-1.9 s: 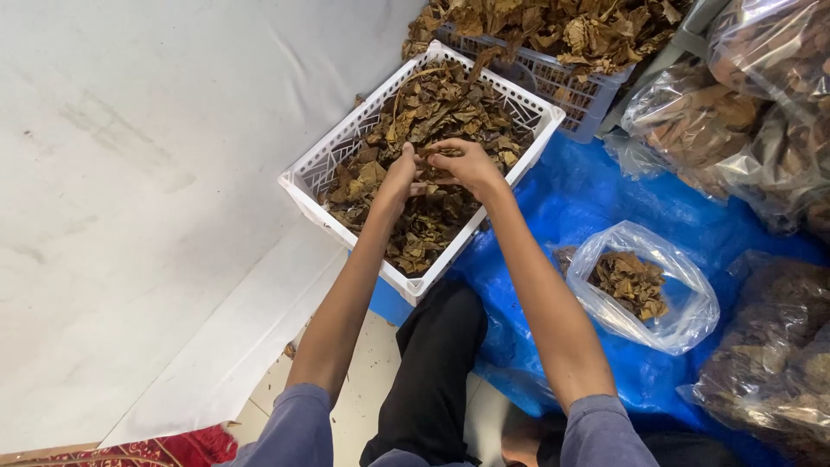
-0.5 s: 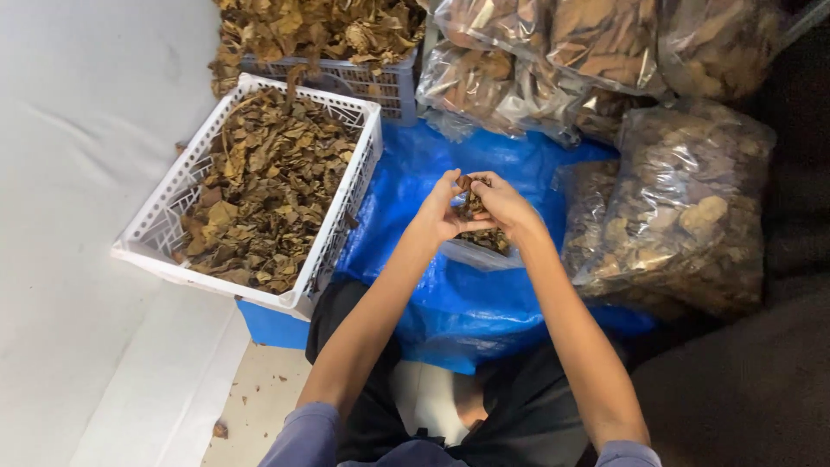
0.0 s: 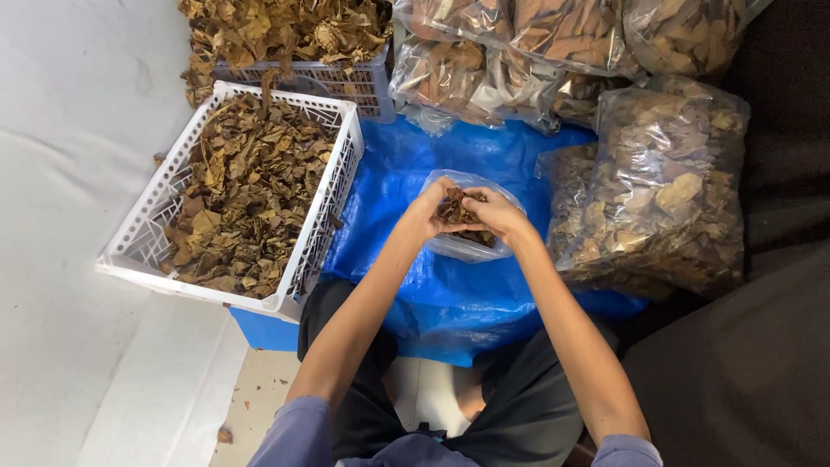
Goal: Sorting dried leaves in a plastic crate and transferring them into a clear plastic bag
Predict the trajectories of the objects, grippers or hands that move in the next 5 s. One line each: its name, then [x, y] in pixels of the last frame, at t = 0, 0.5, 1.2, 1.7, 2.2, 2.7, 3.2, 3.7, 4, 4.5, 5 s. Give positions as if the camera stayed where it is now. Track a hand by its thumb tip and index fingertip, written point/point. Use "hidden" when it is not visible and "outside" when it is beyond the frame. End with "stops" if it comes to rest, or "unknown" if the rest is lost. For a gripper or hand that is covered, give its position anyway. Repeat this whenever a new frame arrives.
handful of dried brown leaves: [455, 208] [461, 214] [469, 217] [471, 223] [475, 221] [480, 222] hidden hidden hidden hidden hidden
small dark dried leaf piece: [336, 222] [336, 222] [336, 222] [336, 222] [336, 222] [336, 222] [336, 222] [336, 222] [343, 216] [290, 160] hidden
left hand: [453, 179]/[451, 189] [477, 196]/[463, 190] [454, 228]/[457, 196] [461, 223]/[455, 206] [443, 221]/[443, 225] [460, 221]/[458, 219] [366, 169]/[382, 156] [286, 199]/[288, 194] [295, 211]/[296, 204] [302, 238]/[292, 212] [249, 205]/[248, 208]
right hand: [461, 200]/[466, 191] [467, 201]/[470, 201] [472, 236]/[473, 203] [471, 235]/[467, 209] [479, 234]/[486, 221] [486, 221]/[487, 216] [478, 223]/[477, 215] [330, 225]/[336, 208] [338, 228]/[341, 214] [300, 168]/[295, 162] [293, 202]/[293, 200]

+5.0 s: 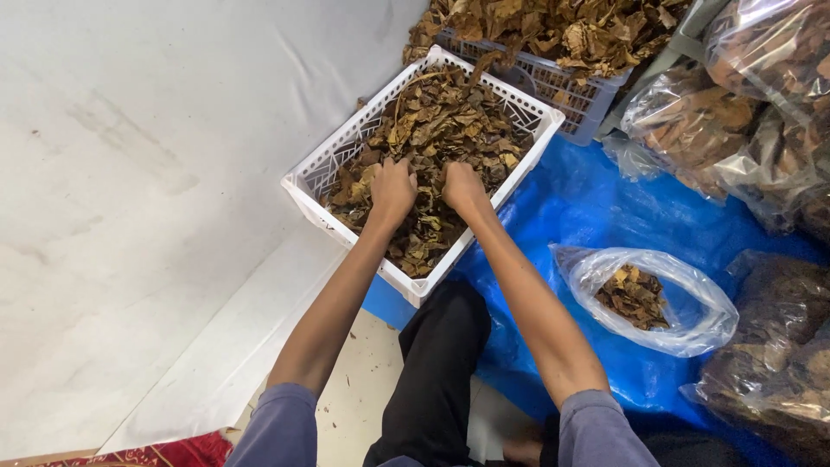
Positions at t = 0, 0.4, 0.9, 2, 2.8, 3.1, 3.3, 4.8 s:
handful of dried brown leaves: hidden hidden [427, 179] [419, 170] [411, 154] [413, 154] [415, 152] [646, 281]
left hand: [411, 176]/[408, 177] [405, 170]/[403, 172] [407, 174]/[411, 169] [401, 178]/[406, 157] [374, 125]/[397, 136] [380, 123]/[409, 135] [379, 129]/[414, 122] [645, 251]/[613, 246]
right hand: [447, 187]/[447, 184] [422, 227]/[429, 187] [433, 193]/[435, 173] [425, 185]/[424, 170] [429, 155]/[427, 139] [419, 152]/[423, 136] [414, 158]/[419, 136] [691, 276]/[690, 285]

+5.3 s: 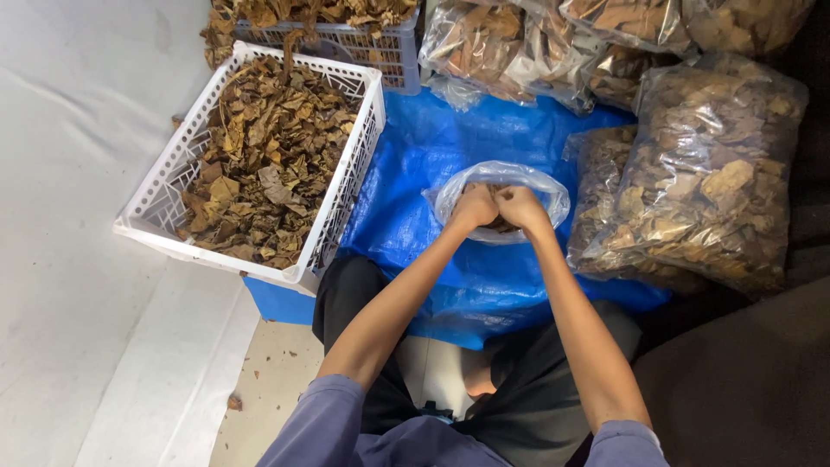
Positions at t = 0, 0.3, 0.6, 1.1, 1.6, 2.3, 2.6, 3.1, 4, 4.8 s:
left hand: [490, 200]/[481, 190] [473, 223]/[467, 208] [482, 234]/[478, 216] [478, 231]/[479, 225] [286, 151]/[296, 132] [238, 143]/[245, 134] [248, 144]/[254, 139] [226, 120]/[230, 113] [242, 120]/[242, 112] [253, 120]/[254, 123]
right hand: [497, 200]/[495, 200] [488, 222]/[492, 210] [491, 231]/[493, 224] [486, 234]/[490, 215] [366, 158]/[364, 144] [242, 107]/[246, 73] [239, 111]/[245, 95] [267, 114]/[257, 106] [290, 111]/[268, 84] [279, 99]/[292, 113]

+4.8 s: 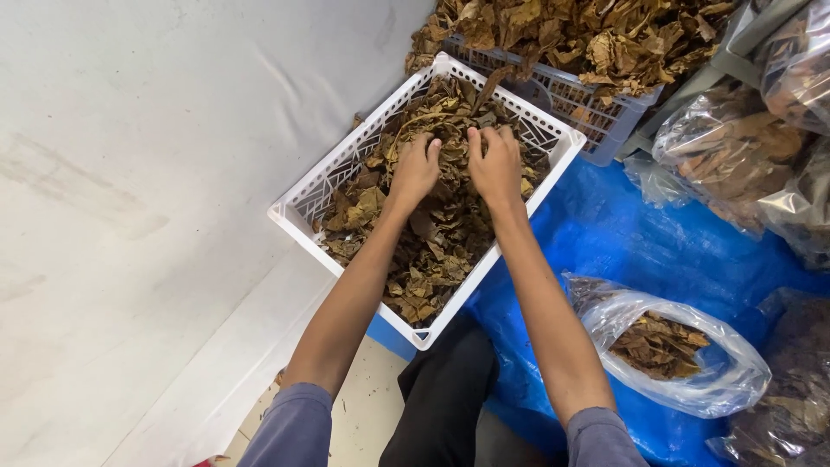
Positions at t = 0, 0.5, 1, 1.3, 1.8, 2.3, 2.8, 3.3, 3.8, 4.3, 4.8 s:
handful of dried brown leaves: hidden hidden hidden hidden [447, 190] [449, 186] [456, 185] [461, 182] [469, 191] [610, 298] [663, 347]
left hand: [435, 140]/[429, 138] [433, 144]/[429, 147] [432, 164]/[418, 162] [437, 168]/[427, 169] [437, 176]/[438, 175] [438, 172]/[437, 171] [446, 175]/[443, 177] [425, 171]/[426, 158] [440, 163]/[466, 157] [618, 257]/[625, 269] [667, 321]/[650, 318]
right hand: [474, 128]/[476, 144] [448, 159]/[456, 149] [454, 183]/[473, 177] [445, 186]/[452, 174] [451, 210]/[449, 176] [444, 197]/[448, 168] [444, 190]/[454, 176] [452, 182]/[457, 165] [477, 188]/[475, 171] [625, 297]/[625, 278] [674, 355]/[680, 343]

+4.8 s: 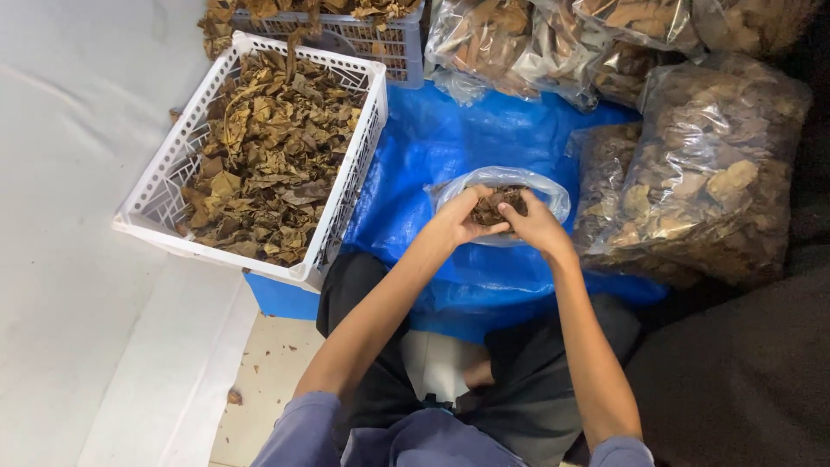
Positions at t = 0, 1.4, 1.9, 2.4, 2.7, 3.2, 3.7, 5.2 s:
handful of dried brown leaves: hidden hidden hidden hidden hidden [257, 189] [252, 170] [370, 161]
left hand: [491, 185]/[489, 192] [472, 224]/[471, 204] [477, 226]/[476, 194] [303, 173]/[300, 156] [247, 208]/[244, 181] [240, 209]/[240, 184] [202, 178]/[203, 161] [341, 124]/[362, 126]
right hand: [496, 204]/[506, 198] [489, 228]/[494, 207] [483, 227]/[488, 209] [336, 169]/[325, 148] [257, 210]/[251, 170] [272, 199]/[258, 178] [278, 152]/[274, 147] [374, 163]/[371, 150]

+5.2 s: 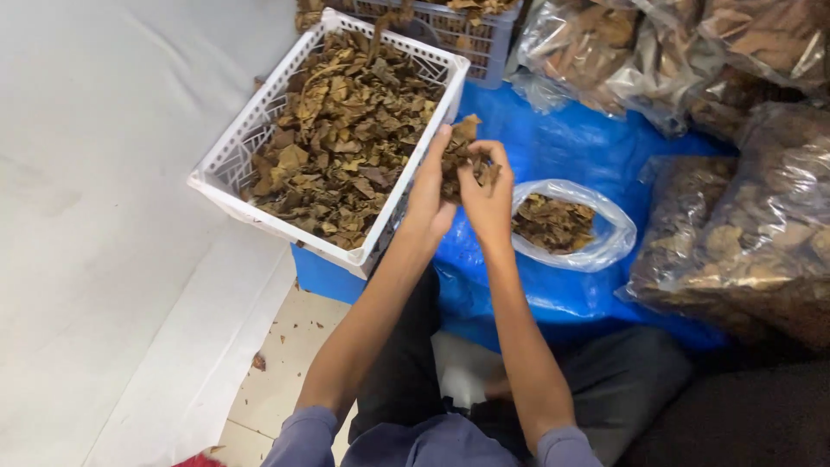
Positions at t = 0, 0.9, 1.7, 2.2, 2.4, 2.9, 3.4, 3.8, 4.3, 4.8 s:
handful of dried brown leaves: [464, 160] [558, 228] [560, 230] [555, 230] [553, 229] [554, 225] hidden hidden hidden hidden
left hand: [447, 118]/[462, 123] [534, 199]/[535, 209] [548, 227]/[545, 204] [532, 244]/[541, 230] [526, 241]/[534, 217] [539, 236]/[540, 218] [493, 215]/[513, 198] [357, 145]/[378, 124] [380, 142]/[384, 134] [375, 138]/[373, 121]
right hand: [468, 163]/[468, 149] [583, 221]/[588, 224] [572, 226]/[582, 214] [560, 237]/[558, 220] [558, 238]/[567, 219] [550, 246]/[555, 229] [530, 231]/[540, 209] [398, 142]/[395, 121] [376, 92]/[398, 55] [382, 91]/[385, 58]

